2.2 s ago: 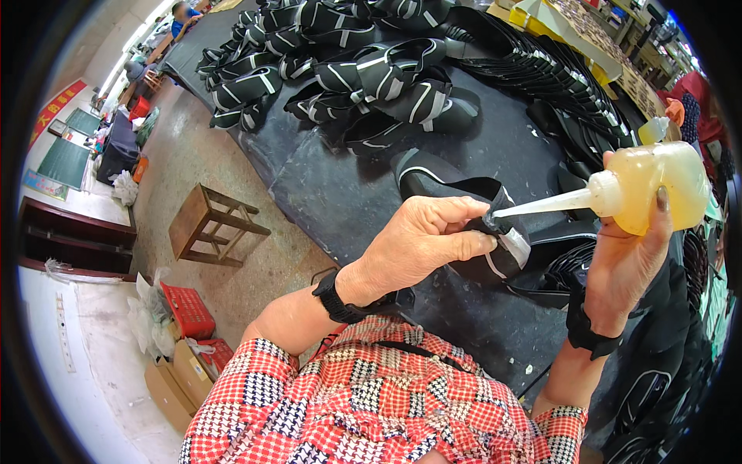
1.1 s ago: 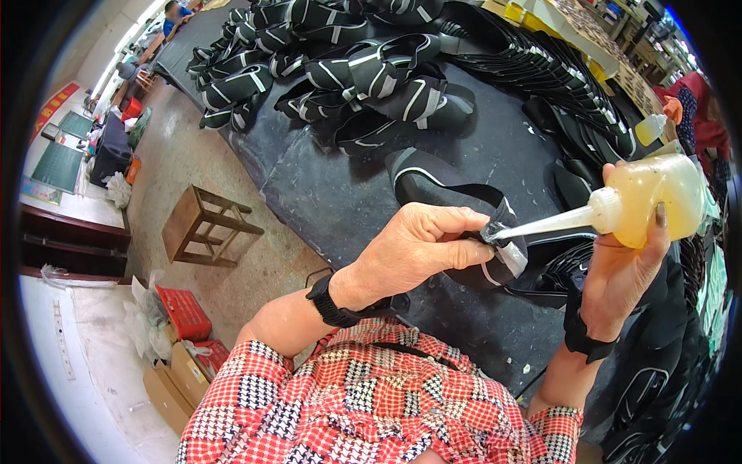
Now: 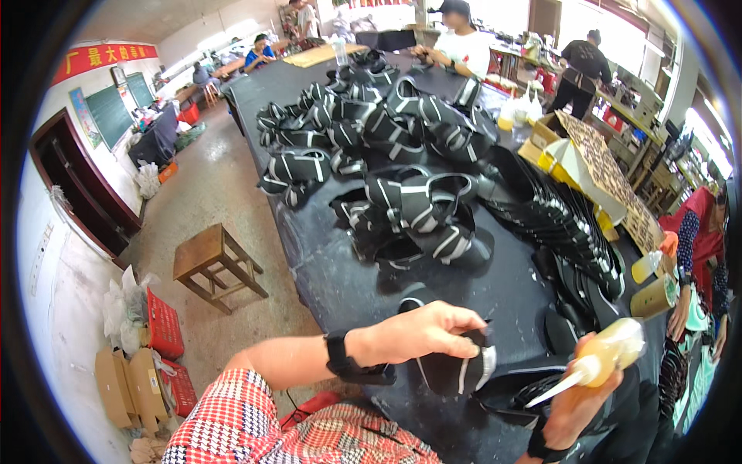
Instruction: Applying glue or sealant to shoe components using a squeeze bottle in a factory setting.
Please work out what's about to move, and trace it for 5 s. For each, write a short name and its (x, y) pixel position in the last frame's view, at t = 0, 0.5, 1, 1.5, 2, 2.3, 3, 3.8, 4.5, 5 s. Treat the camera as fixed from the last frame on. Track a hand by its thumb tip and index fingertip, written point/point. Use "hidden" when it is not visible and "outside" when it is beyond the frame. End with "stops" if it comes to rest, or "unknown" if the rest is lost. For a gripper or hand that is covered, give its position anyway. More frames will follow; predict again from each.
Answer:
squeeze bottle of yellow glue: (610, 350) (610, 359) (610, 436) (612, 422) (590, 377) (605, 365) (494, 355) (608, 359) stops
black shoe upper with grey stripes: (450, 354) (488, 155) (438, 185) stops
black shoe upper with grey stripes: hidden hidden (568, 379) (504, 358) (456, 382) (456, 391) (442, 340) (464, 361) stops
left hand: (475, 352)/(488, 342) (488, 138)/(507, 133) (468, 373)/(496, 374) (466, 388)/(479, 362) (464, 386)/(475, 373) (476, 382)/(487, 352) (429, 368)/(444, 364) (464, 388)/(473, 379) (462, 383)/(469, 371) (462, 381)/(470, 370)
right hand: (617, 367)/(611, 338) (599, 372)/(621, 354) (611, 452)/(617, 426) (616, 440)/(610, 407) (605, 390)/(589, 357) (628, 376)/(598, 342) (523, 355)/(479, 350) (611, 366)/(613, 338) (613, 363)/(612, 332) (610, 367)/(609, 338)

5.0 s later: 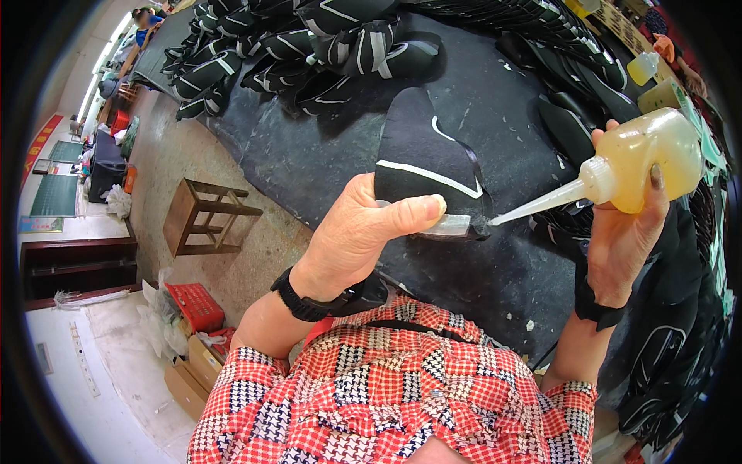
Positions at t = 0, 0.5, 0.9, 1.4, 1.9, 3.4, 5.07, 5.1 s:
squeeze bottle of yellow glue: (645, 160) (647, 171) (637, 165) (643, 167) (642, 191) (671, 271) (649, 287) (648, 283)
black shoe upper with grey stripes: (427, 168) (429, 165) (432, 164) (434, 169) (418, 159) outside stops
black shoe upper with grey stripes: hidden hidden hidden hidden hidden (613, 216) (565, 229) (565, 217)
left hand: (436, 204)/(448, 187) (436, 198)/(448, 182) (441, 200)/(453, 184) (442, 205)/(453, 191) (420, 162)/(438, 155) (495, 243)/(514, 216) (515, 196)/(507, 198) (513, 187)/(506, 190)
right hand: (659, 168)/(639, 129) (660, 180)/(643, 139) (650, 171)/(630, 133) (656, 174)/(636, 137) (668, 212)/(628, 163) (678, 295)/(667, 248) (662, 306)/(647, 263) (660, 304)/(644, 260)

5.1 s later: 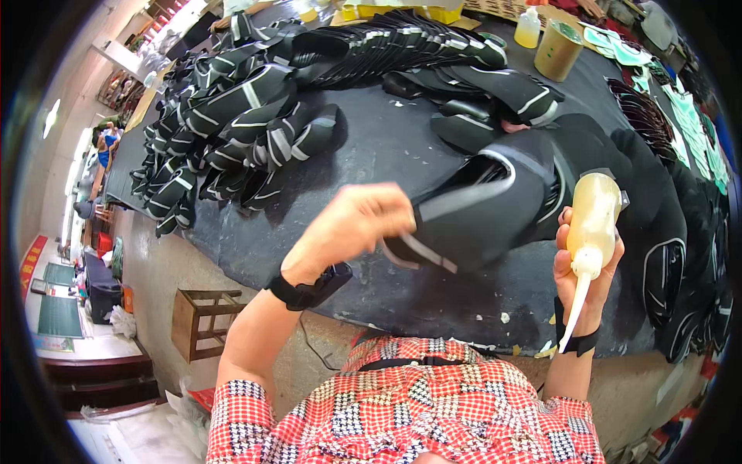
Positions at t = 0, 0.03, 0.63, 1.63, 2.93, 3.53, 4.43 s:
squeeze bottle of yellow glue: (595, 220) (591, 217) (519, 191) (434, 199) hidden (434, 58) (426, 66)
black shoe upper with grey stripes: (470, 215) (464, 204) (377, 191) (363, 199) (313, 213) stops
left hand: (408, 209)/(404, 213) (402, 203)/(399, 208) (322, 198)/(325, 200) (356, 272)/(352, 226) (299, 241)/(302, 205) (298, 235)/(302, 203) (305, 234)/(311, 206)
right hand: (619, 229)/(581, 200) (615, 228)/(575, 199) (550, 191)/(492, 182) (466, 190)/(423, 195) unknown

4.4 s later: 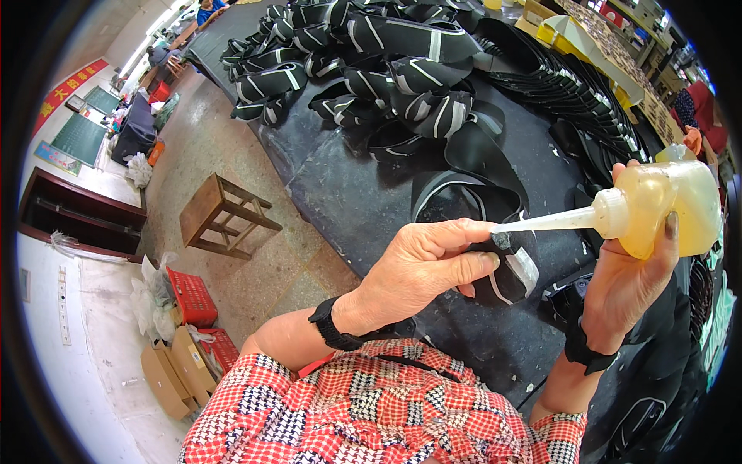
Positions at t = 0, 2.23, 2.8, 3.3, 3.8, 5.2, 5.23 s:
squeeze bottle of yellow glue: (661, 209) (645, 266) (624, 279) (631, 290) (620, 286) (657, 270) (656, 269)
black shoe upper with grey stripes: (487, 232) outside outside hidden hidden hidden hidden
black shoe upper with grey stripes: hidden (480, 209) (480, 209) (480, 209) (508, 247) (502, 306) (502, 306)
right hand: (674, 216)/(659, 173) (659, 285)/(629, 242) (644, 295)/(611, 256) (647, 307)/(614, 267) (639, 299)/(607, 271) (670, 282)/(662, 243) (669, 282)/(660, 243)

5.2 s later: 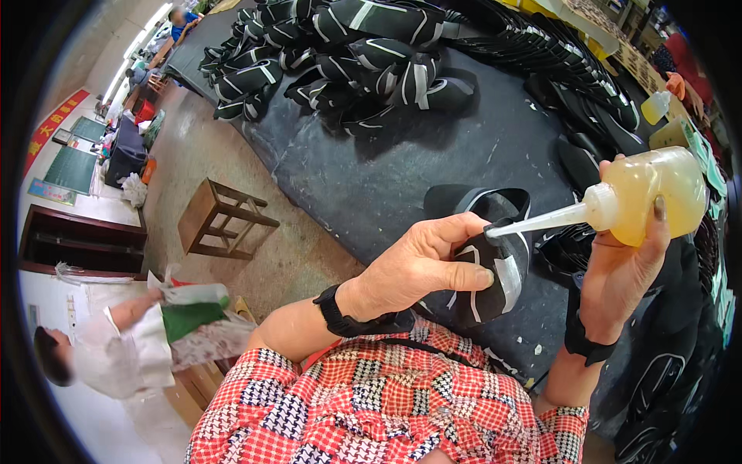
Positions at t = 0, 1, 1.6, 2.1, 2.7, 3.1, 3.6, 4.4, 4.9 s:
squeeze bottle of yellow glue: (648, 195) (640, 188) (635, 184) (634, 193) (650, 248) (668, 292) (654, 307) (633, 270) (678, 217)
black shoe upper with grey stripes: (485, 249) (482, 240) (491, 227) (534, 161) (406, 3) outside stops
black shoe upper with grey stripes: hidden hidden hidden hidden hidden (615, 233) (599, 240) (523, 240) (519, 234)
left hand: (488, 276)/(504, 242) (484, 273)/(502, 241) (491, 261)/(508, 234) (566, 160)/(582, 137) (356, 6)/outside outside (509, 231)/(522, 232) (519, 258)/(529, 241) (513, 234)/(526, 215)
right hand: (664, 204)/(649, 169) (654, 193)/(640, 161) (648, 188)/(627, 158) (652, 218)/(631, 179) (659, 265)/(651, 239) (676, 311)/(670, 276) (663, 323)/(655, 292) (655, 282)/(632, 251) (687, 222)/(676, 191)

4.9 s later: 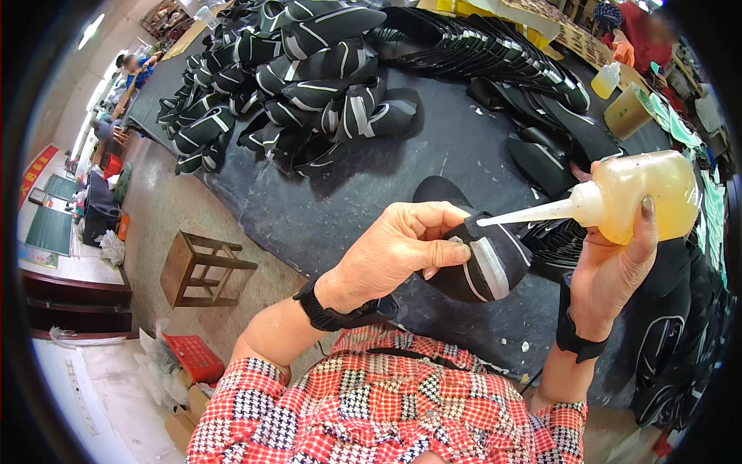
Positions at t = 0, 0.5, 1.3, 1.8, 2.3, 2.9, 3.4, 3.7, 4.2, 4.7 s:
squeeze bottle of yellow glue: (640, 197) (625, 182) (618, 181) (616, 184) (614, 188) (608, 192) (595, 189) (594, 223) (644, 277) (649, 301)
black shoe upper with grey stripes: (478, 249) (476, 245) (473, 245) (472, 240) (468, 235) (432, 232) outside (333, 20) (357, 14) (348, 8)
left hand: (466, 257)/(477, 234) (467, 252)/(479, 228) (466, 250)/(478, 224) (469, 251)/(482, 230) (468, 253)/(482, 232) (449, 219)/(464, 210) unknown
right hand: (651, 201)/(635, 169) (637, 187)/(619, 158) (629, 183)/(612, 156) unknown

